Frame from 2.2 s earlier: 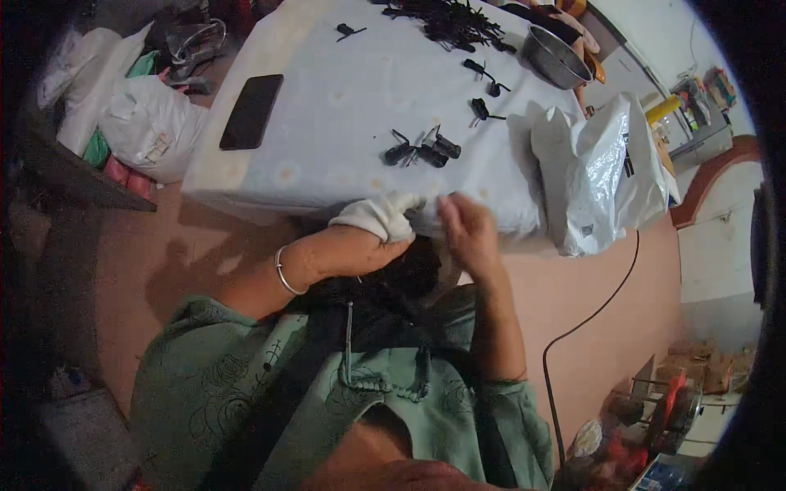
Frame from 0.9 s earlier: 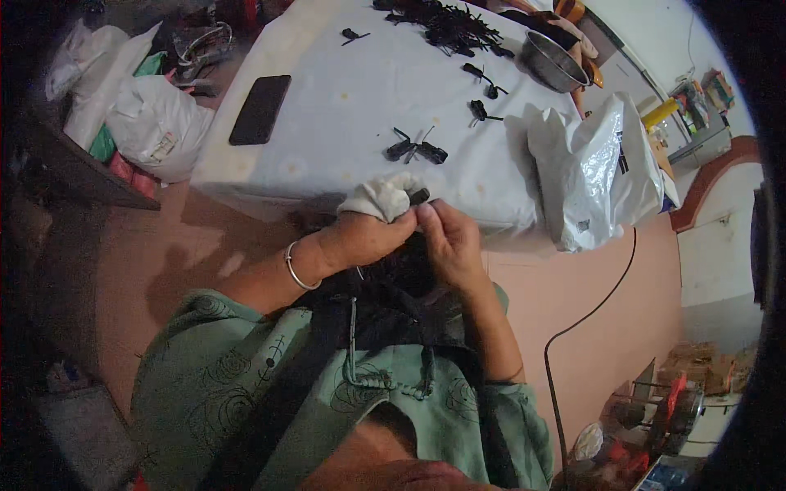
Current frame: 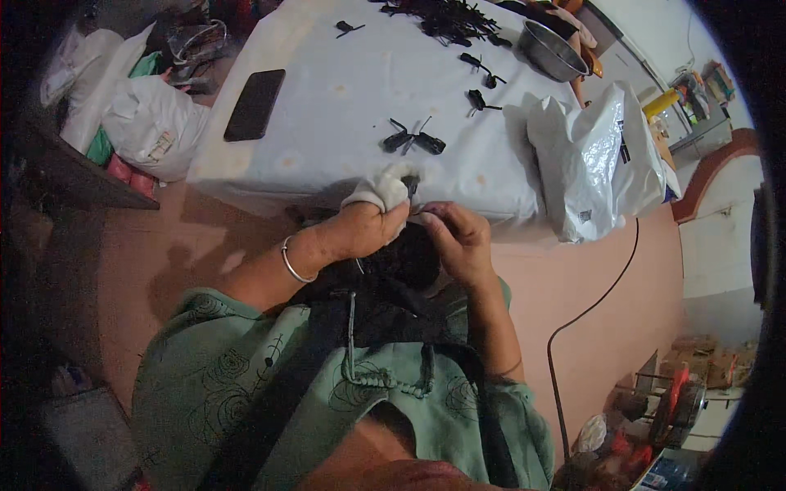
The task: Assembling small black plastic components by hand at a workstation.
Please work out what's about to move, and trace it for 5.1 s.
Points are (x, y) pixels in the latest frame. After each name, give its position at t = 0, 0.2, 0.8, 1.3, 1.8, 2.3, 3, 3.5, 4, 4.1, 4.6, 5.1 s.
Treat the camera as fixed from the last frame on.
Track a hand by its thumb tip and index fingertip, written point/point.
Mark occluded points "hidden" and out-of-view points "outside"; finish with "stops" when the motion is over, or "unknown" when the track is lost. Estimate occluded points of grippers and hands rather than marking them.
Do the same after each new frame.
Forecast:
small black plastic part: (430, 144) (430, 144) (430, 144) (452, 156) (423, 199) (418, 195) (403, 174) (411, 192) (397, 193) hidden hidden hidden
small black plastic part: (395, 141) (395, 141) (395, 141) (395, 141) (395, 141) (395, 141) (395, 141) (395, 141) (395, 141) (395, 141) (386, 194) (412, 188)
left hand: (408, 201)/(417, 170) (414, 212)/(421, 191) (413, 216)/(413, 201) (400, 172)/(406, 167) (414, 209)/(418, 196) (412, 207)/(418, 184) (403, 186)/(408, 164) (411, 208)/(420, 185) (395, 201)/(404, 181) (391, 195)/(398, 177) (364, 162)/(371, 165) (411, 192)/(418, 184)
right hand: (427, 215)/(426, 211) (425, 206)/(424, 215) (409, 204)/(410, 213) (452, 168)/(466, 167) (427, 220)/(438, 211) (421, 206)/(426, 216) (422, 217)/(422, 213) (419, 208)/(421, 219) (408, 190)/(411, 198) (408, 174)/(413, 177) (399, 206)/(398, 192) (415, 213)/(420, 195)

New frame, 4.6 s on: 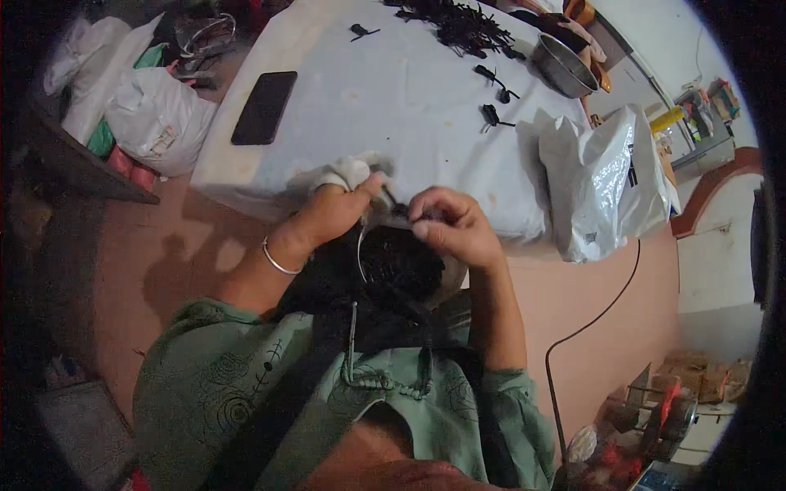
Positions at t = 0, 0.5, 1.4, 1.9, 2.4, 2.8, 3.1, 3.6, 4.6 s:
small black plastic part: (400, 210) (427, 206) (431, 209) (427, 208) (424, 206) (412, 195) (419, 201) (425, 207) hidden
left hand: (380, 175)/(385, 178) (426, 210)/(433, 202) (423, 221)/(434, 200) (422, 218)/(429, 203) (423, 225)/(423, 210) (416, 212)/(414, 188) (415, 215)/(424, 191) (425, 222)/(438, 202) (375, 59)/(367, 49)
right hand: (414, 223)/(413, 209) (430, 232)/(436, 214) (430, 209)/(425, 226) (425, 212)/(418, 225) (424, 211)/(409, 220) (432, 216)/(425, 217) (432, 233)/(436, 219) (440, 216)/(440, 226) (509, 145)/(518, 135)

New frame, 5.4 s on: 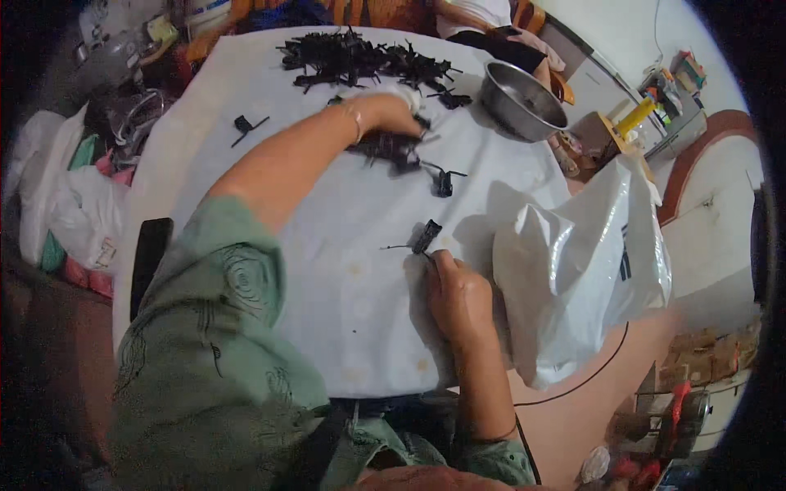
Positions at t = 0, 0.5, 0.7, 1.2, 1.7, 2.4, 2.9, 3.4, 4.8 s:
small black plastic part: (425, 237) (447, 341) (445, 379) (347, 426) (309, 436) (287, 428) hidden hidden hidden
bunch of black plastic parts: (391, 146) (334, 285) (330, 307) (336, 276) (314, 311) stops
small black plastic part: hidden hidden hidden hidden hidden hidden (359, 435) (309, 456) (301, 410)
left hand: (419, 133)/(422, 110) (378, 265)/(388, 215) (317, 258)/(322, 224) (292, 254)/(289, 229) (285, 371)/(288, 339) (245, 380)/(255, 384) (278, 427)/(274, 414) (308, 461)/(312, 440) (305, 431)/(307, 415)
right hand: (436, 272)/(440, 266) (453, 340)/(459, 344) (449, 368)/(457, 370) (381, 404)/(387, 409) (355, 417)/(357, 419) (344, 362)/(355, 345) (338, 443)/(344, 434) (322, 470)/(333, 459) (336, 440)/(334, 428)

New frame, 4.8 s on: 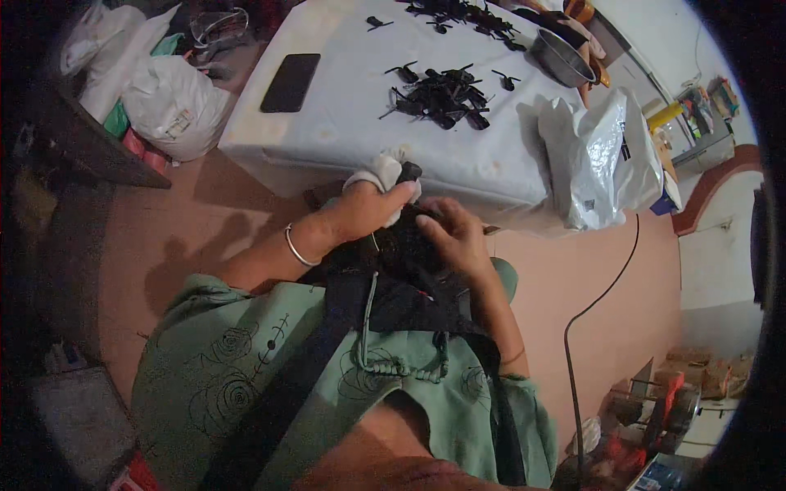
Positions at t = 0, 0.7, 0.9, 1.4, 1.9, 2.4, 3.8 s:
small black plastic part: (409, 173) (422, 193) (426, 189) hidden hidden hidden hidden
small black plastic part: (476, 120) (476, 120) (476, 120) (476, 120) (459, 177) (449, 170) (448, 184)
left hand: (411, 187)/(413, 176) (419, 205)/(430, 191) (422, 209)/(433, 194) (426, 189)/(433, 172) (435, 166)/(444, 157) (439, 186)/(444, 176) (433, 199)/(446, 183)
right hand: (427, 212)/(424, 207) (427, 202)/(425, 210) (426, 197)/(422, 208) (483, 132)/(494, 133) (471, 189)/(481, 192) (444, 185)/(455, 183) (444, 184)/(451, 182)

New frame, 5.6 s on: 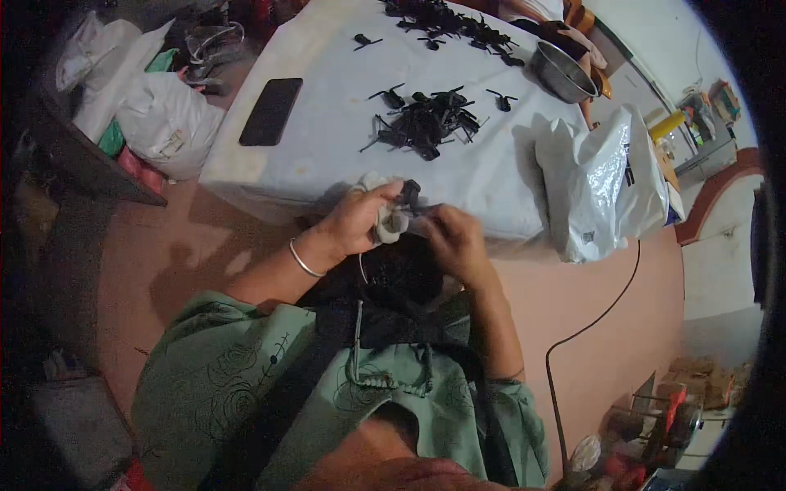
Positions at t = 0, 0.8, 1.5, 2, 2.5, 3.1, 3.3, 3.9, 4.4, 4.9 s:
small black plastic part: (409, 194) (421, 211) (402, 198) (416, 214) hidden hidden hidden hidden hidden hidden
small black plastic part: hidden hidden hidden hidden hidden hidden hidden (423, 179) (404, 208) (410, 218)
left hand: (403, 191)/(413, 190) (419, 221)/(420, 207) (405, 210)/(409, 197) (416, 233)/(419, 224) (401, 230)/(405, 213) (357, 175)/(370, 182) (383, 190)/(394, 197) (372, 192)/(378, 191) (400, 218)/(406, 202) (401, 231)/(407, 218)
right hand: (429, 218)/(436, 216) (421, 216)/(417, 231) (421, 238)/(421, 232) (414, 226)/(416, 235) (432, 178)/(438, 177) (411, 186)/(408, 173) (421, 184)/(423, 173) (425, 190)/(431, 173) (398, 231)/(412, 215) (407, 224)/(405, 232)

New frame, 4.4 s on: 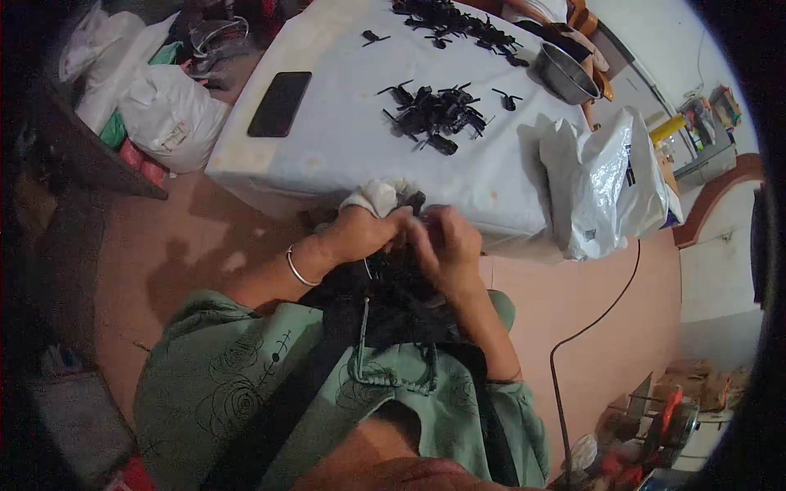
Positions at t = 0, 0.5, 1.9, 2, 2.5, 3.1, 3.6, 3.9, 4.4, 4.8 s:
small black plastic part: (415, 201) (420, 211) (416, 214) (417, 214) (425, 214) hidden hidden hidden hidden hidden
small black plastic part: (442, 145) (442, 145) (442, 145) (442, 145) (442, 145) (448, 189) (486, 186) (490, 199) (435, 238) (430, 221)
small black plastic part: hidden hidden hidden hidden hidden (430, 158) (433, 184) (438, 165) (433, 152) (433, 152)
left hand: (411, 211)/(416, 195) (410, 224)/(417, 212) (413, 225)/(422, 215) (414, 227)/(423, 214) (424, 227)/(429, 210) (426, 189)/(433, 180) (429, 187)/(435, 184) (430, 171)/(440, 158) (420, 250)/(431, 229) (422, 235)/(431, 221)
right hand: (410, 223)/(423, 208) (417, 217)/(413, 226) (421, 225)/(423, 232) (419, 225)/(420, 233) (439, 197)/(438, 203) (451, 200)/(460, 186) (477, 200)/(491, 192) (487, 212)/(497, 205) (424, 245)/(432, 230) (428, 226)/(440, 227)

